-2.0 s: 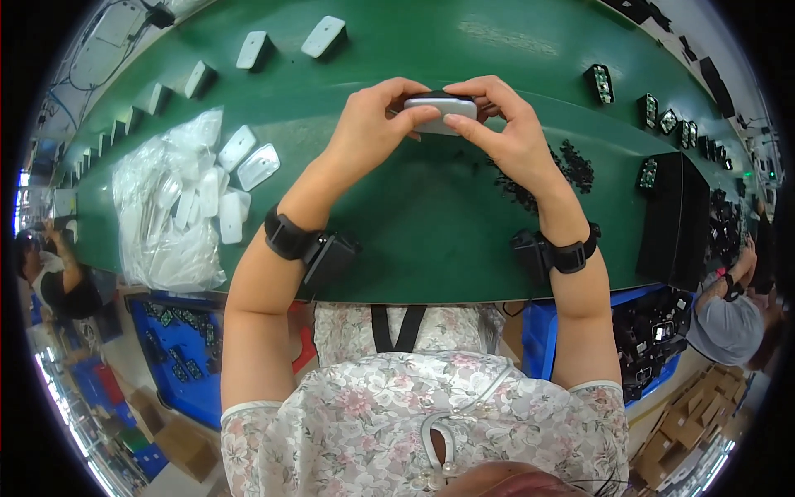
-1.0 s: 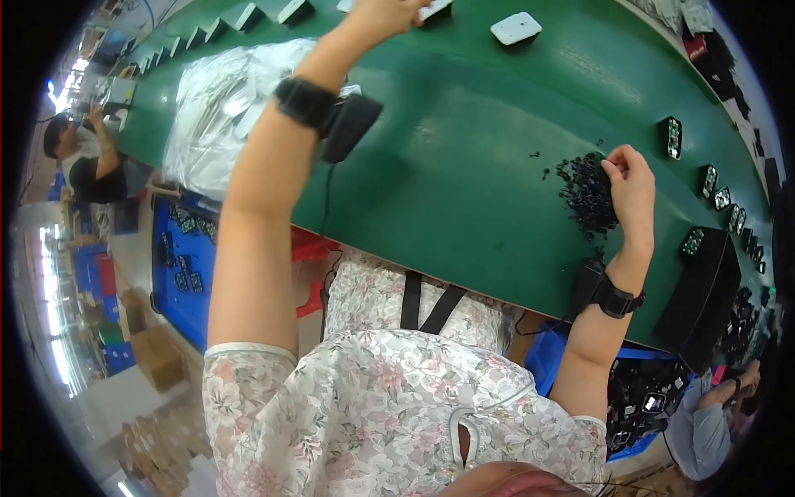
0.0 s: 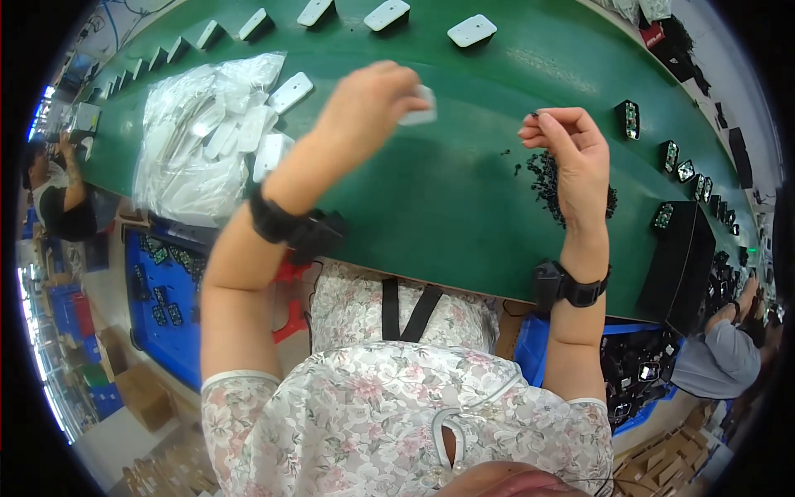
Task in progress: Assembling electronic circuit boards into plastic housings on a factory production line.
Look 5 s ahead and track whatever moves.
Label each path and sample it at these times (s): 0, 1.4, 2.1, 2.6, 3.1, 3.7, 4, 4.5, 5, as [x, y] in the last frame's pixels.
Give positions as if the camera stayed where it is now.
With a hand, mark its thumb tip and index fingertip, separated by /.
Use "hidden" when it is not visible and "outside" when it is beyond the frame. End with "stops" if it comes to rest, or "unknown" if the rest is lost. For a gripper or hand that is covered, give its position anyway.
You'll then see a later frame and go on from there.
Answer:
white plastic lid: [416, 107] [498, 128] [498, 135] [472, 129] [428, 109] stops
black housing with circuit board: [629, 119] [629, 119] [629, 119] [629, 119] [614, 124] [500, 111] [502, 119] [508, 134] [511, 131]
small black button: [534, 116] [490, 132] [473, 125] [462, 122] [428, 108] stops
left hand: [415, 103]/[414, 89] [483, 136]/[483, 136] [487, 139]/[485, 141] [443, 111]/[449, 109] [397, 78]/[401, 69] [490, 134]/[487, 84] [486, 129]/[494, 98] [495, 173]/[511, 108] [488, 163]/[493, 98]
right hand: [544, 116]/[538, 113] [502, 142]/[510, 145] [500, 145]/[515, 135] [507, 131]/[516, 120] [617, 123]/[612, 102] [509, 128]/[531, 112] [513, 128]/[520, 106] [519, 139]/[537, 128] [505, 150]/[521, 134]

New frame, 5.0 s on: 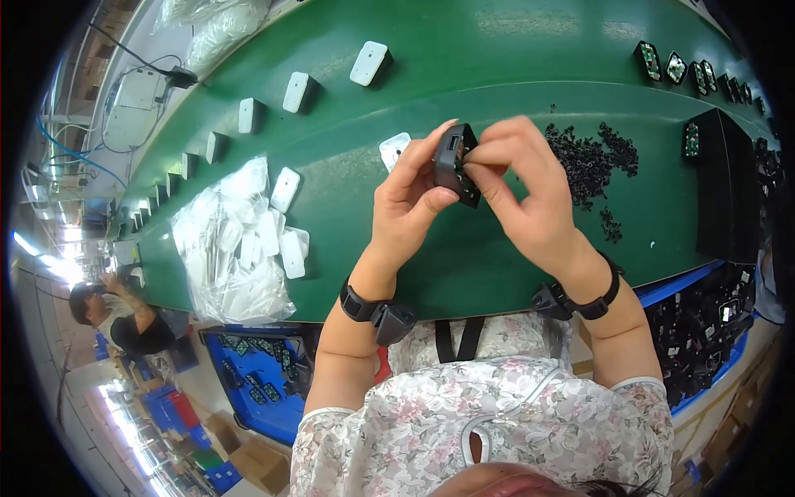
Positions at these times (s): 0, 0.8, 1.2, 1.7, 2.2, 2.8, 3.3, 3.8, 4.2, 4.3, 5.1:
white plastic lid: [395, 152] [404, 151] [429, 156] hidden hidden [513, 126] [427, 42] [401, 53] stops
black housing with circuit board: [457, 164] [485, 119] [443, 136] [420, 157] [432, 139] [519, 139] [437, 50] [413, 60] stops
white plastic lid: [284, 189] [284, 189] [284, 189] [284, 189] [284, 189] [284, 189] [284, 189] [284, 189] [287, 172] [299, 172] [437, 176]
left hand: [461, 195]/[441, 124] [424, 154]/[378, 138] [405, 164]/[396, 116] [396, 173]/[420, 137] [427, 148]/[417, 116] [492, 115]/[487, 114] [418, 41]/[415, 56] [415, 133]/[399, 124] [309, 169]/[290, 171] [307, 162]/[297, 163] [453, 164]/[449, 146]
right hand: [474, 172]/[478, 152] [494, 109]/[479, 95] [469, 141]/[456, 108] [447, 158]/[429, 134] [447, 122]/[436, 108] [522, 121]/[517, 92] [607, 148]/[613, 137] [617, 131]/[621, 129] [624, 108]/[626, 107] [611, 106]/[610, 105] [471, 149]/[473, 149]

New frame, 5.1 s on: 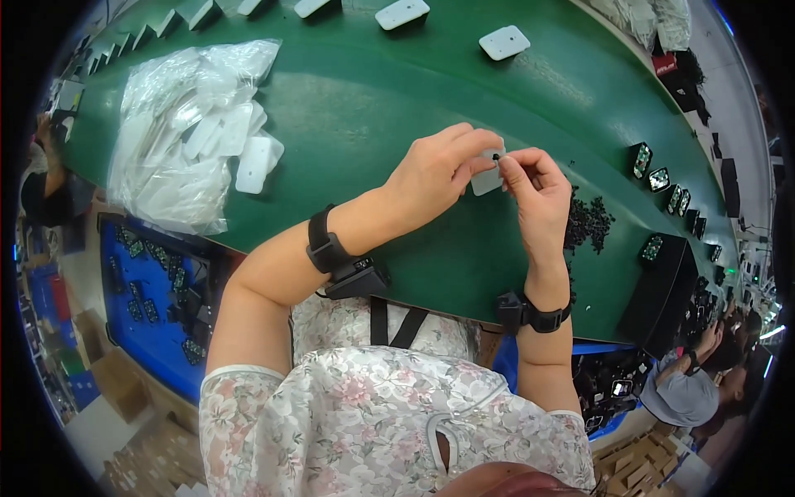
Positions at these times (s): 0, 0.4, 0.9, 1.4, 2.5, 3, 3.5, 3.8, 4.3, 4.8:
white plastic lid: [488, 168] [487, 170] [502, 152] [501, 153] [421, 137] [427, 135] [427, 141] [443, 150] [448, 144] [452, 139]
black housing with circuit board: [652, 248] [652, 248] [652, 248] [652, 248] [652, 248] [643, 240] [629, 240] [573, 166] [440, 154] [443, 157]
small black button: [496, 158] [496, 158] [493, 154] [493, 158] [409, 123] [415, 131] [422, 139] [447, 149] hidden hidden
left hand: [483, 161]/[491, 144] [483, 158]/[484, 157] [487, 160]/[487, 155] [490, 154]/[485, 158] [412, 100]/[413, 104] [429, 153]/[413, 110] [393, 153]/[413, 111] [410, 153]/[433, 121] [391, 159]/[439, 134] [402, 184]/[433, 145]
right hand: [505, 158]/[504, 158] [502, 163]/[506, 156] [503, 165]/[509, 167] [510, 162]/[520, 164] [608, 144]/[613, 143] [645, 244]/[654, 248] [628, 246]/[641, 238] [580, 189]/[595, 158] [461, 165]/[452, 131] [463, 170]/[443, 136]

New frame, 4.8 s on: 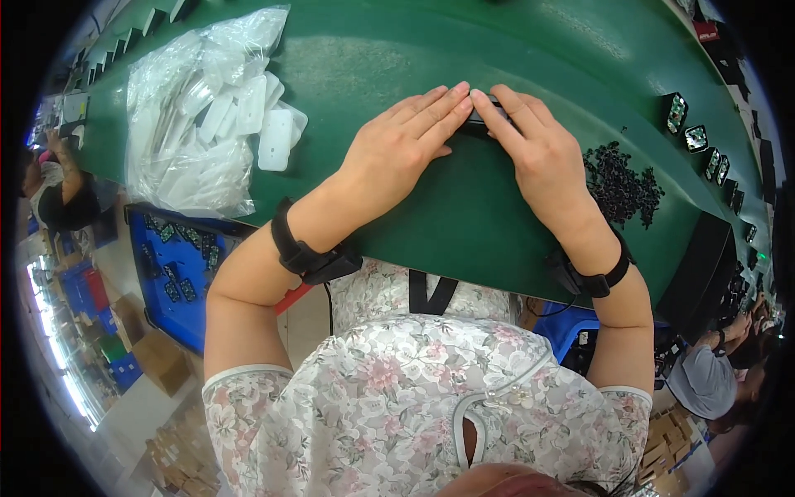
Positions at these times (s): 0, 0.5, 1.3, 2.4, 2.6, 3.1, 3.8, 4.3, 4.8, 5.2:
white plastic lid: [506, 111] [512, 106] [573, 6] outside stops
black housing with circuit board: [482, 116] [504, 121] [563, 20] hidden hidden hidden hidden hidden [559, 10] [559, 10]
white plastic lid: [276, 139] [276, 139] [276, 139] [289, 119] [291, 116] [381, 52] [523, 119] [525, 135] [534, 110] [543, 115]
small black button: hidden hidden hidden hidden hidden hidden [546, 105] [529, 117] stops
left hand: [438, 144]/[470, 102] [486, 84]/[478, 75] outside/[539, 5] [338, 133]/[309, 123] [309, 125]/[288, 117] [399, 62]/[392, 52] [528, 115]/[530, 98] [519, 119]/[525, 112] [516, 114]/[521, 94] [519, 120]/[521, 110]
right hand: [504, 128]/[481, 93] [521, 93]/[511, 61] [634, 125]/[637, 113] [615, 132]/[619, 127] [623, 121]/[622, 106] [623, 104]/[623, 95] [558, 114]/[552, 111] [538, 128]/[542, 121] [545, 121]/[552, 121] [543, 123]/[546, 126]

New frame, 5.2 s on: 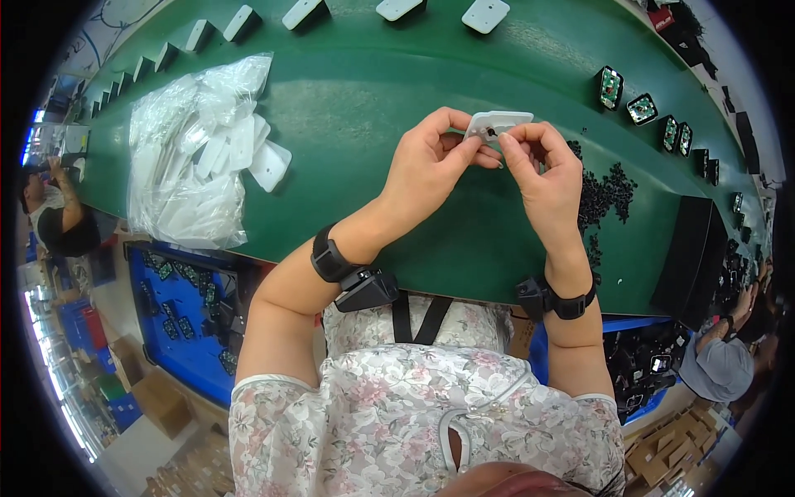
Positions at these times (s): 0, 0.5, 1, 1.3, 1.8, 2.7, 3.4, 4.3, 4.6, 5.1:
white plastic lid: [498, 128] [490, 124] [494, 128] [491, 125] [498, 144] [421, 133] [414, 109] [414, 109] [425, 120] hidden
black housing with circuit board: [609, 88] [609, 88] [609, 88] [609, 88] [609, 88] [592, 82] [486, 120] [499, 153] [530, 97] [436, 131]
small black button: [491, 132] hidden hidden hidden hidden [422, 124] hidden hidden [423, 115] hidden
left hand: [479, 138]/[481, 130] [482, 139]/[477, 134] [484, 144]/[483, 134] [485, 141]/[476, 136] [491, 149]/[482, 147] [409, 93]/[408, 89] [474, 125]/[482, 74] [460, 108]/[486, 114] [442, 140]/[411, 97] [403, 132]/[429, 98]
right hand: [502, 138]/[507, 141] [493, 139]/[498, 136] [500, 133]/[500, 133] [494, 139]/[505, 131] [501, 154]/[512, 138] [602, 89]/[587, 57] [503, 129]/[508, 108] [532, 187]/[464, 107] [545, 100]/[531, 74] [460, 134]/[453, 100]

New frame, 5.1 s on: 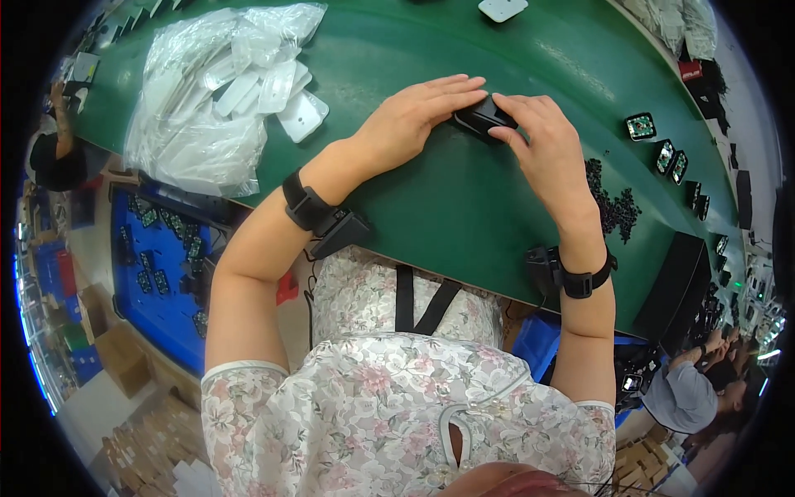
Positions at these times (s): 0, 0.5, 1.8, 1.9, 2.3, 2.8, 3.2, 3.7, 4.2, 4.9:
black housing with circuit board: [484, 118] [483, 118] [525, 46] [527, 46] [538, 43] stops
white plastic lid: hidden hidden hidden hidden hidden [267, 92] [313, 85] [522, 117] [518, 117] [530, 134]
left hand: [444, 113]/[479, 87] [443, 125]/[484, 102] [517, 25]/[503, 37] [507, 16]/[489, 24] [428, 138]/[415, 121] [282, 96]/[255, 89] [313, 98]/[304, 79] [514, 126]/[527, 110] [508, 113]/[520, 103] [523, 130]/[537, 118]
right hand: [500, 127]/[502, 95] [503, 132]/[499, 98] [585, 165]/[593, 152] [572, 165]/[583, 151] [577, 165]/[585, 164] [585, 160]/[588, 158] [573, 160]/[578, 156] [561, 170]/[567, 165] [560, 177]/[571, 172] [561, 122]/[568, 116]

